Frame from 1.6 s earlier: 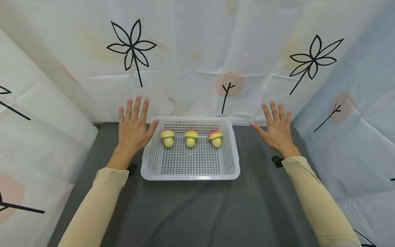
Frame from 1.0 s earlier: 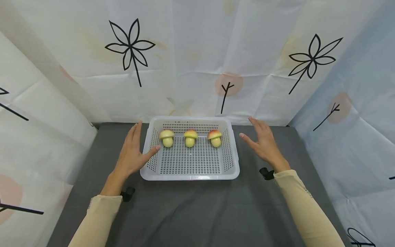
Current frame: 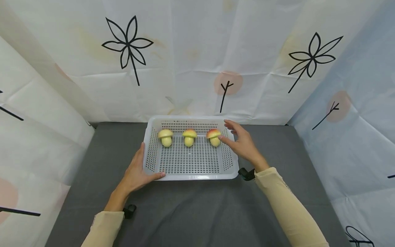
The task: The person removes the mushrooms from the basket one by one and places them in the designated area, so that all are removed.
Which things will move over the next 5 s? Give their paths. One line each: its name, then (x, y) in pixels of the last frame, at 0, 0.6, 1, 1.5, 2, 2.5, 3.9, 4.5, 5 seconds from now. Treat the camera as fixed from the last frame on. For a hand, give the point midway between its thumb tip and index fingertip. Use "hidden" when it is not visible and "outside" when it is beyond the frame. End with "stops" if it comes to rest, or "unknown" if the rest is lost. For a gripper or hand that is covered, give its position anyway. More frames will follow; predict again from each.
yellow toy mushroom with reddish cap: (189, 137) (189, 137) (189, 137) (189, 137) (190, 137) (188, 136) (184, 134) (191, 134) (209, 133)
right hand: (221, 129) (198, 127) (191, 130) (187, 134) (187, 137) (186, 137) (181, 136) (188, 136) (207, 135)

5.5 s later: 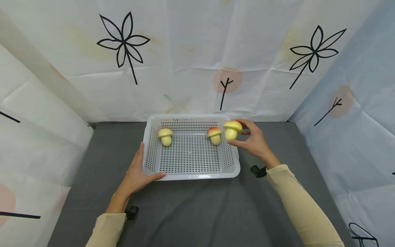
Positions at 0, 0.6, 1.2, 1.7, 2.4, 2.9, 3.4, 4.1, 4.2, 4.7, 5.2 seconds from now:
yellow toy mushroom with reddish cap: (232, 130) (247, 131) (247, 137) (243, 139) stops
right hand: (231, 131) (247, 132) (247, 137) (244, 140) (245, 140) (245, 141) (245, 140) (245, 140) (246, 140) (246, 140) (248, 135)

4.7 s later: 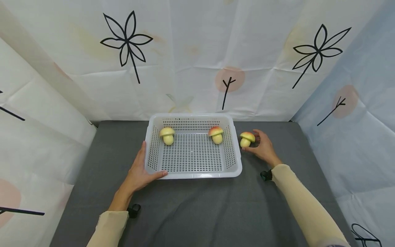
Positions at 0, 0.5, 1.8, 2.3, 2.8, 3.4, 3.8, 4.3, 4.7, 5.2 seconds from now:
yellow toy mushroom with red cap: (216, 134) (216, 134) (216, 134) (216, 134) (216, 134) (212, 134) (211, 135) (210, 136) stops
right hand: (248, 139) (251, 134) (222, 126) (209, 127) (206, 130) (205, 134) (205, 135) stops

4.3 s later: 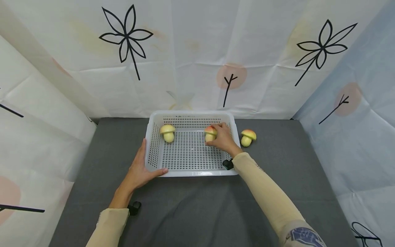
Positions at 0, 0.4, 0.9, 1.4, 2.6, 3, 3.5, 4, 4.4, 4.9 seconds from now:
yellow toy mushroom with red cap: (210, 134) (210, 134) (208, 134) (207, 133) (208, 132) (210, 130) (216, 128) (233, 128) (248, 130) (265, 132)
right hand: (207, 134) (207, 134) (206, 135) (206, 133) (206, 133) (208, 131) (214, 130) (231, 130) (247, 131) (265, 133)

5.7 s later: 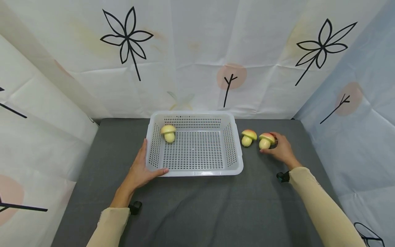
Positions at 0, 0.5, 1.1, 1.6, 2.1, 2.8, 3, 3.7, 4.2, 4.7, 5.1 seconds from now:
right hand: (266, 142) (263, 140) (263, 138) (262, 138) (262, 138) (266, 135) (266, 133) (256, 126) (241, 124) (220, 123) (205, 124)

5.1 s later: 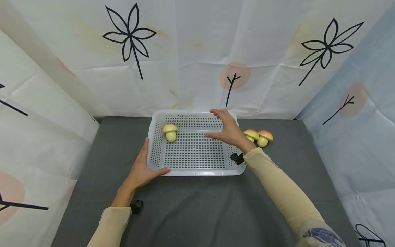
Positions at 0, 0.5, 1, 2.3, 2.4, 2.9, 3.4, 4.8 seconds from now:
right hand: (207, 123) (185, 130) (172, 133) (166, 137) (166, 137) (166, 135) (164, 134) (167, 137)

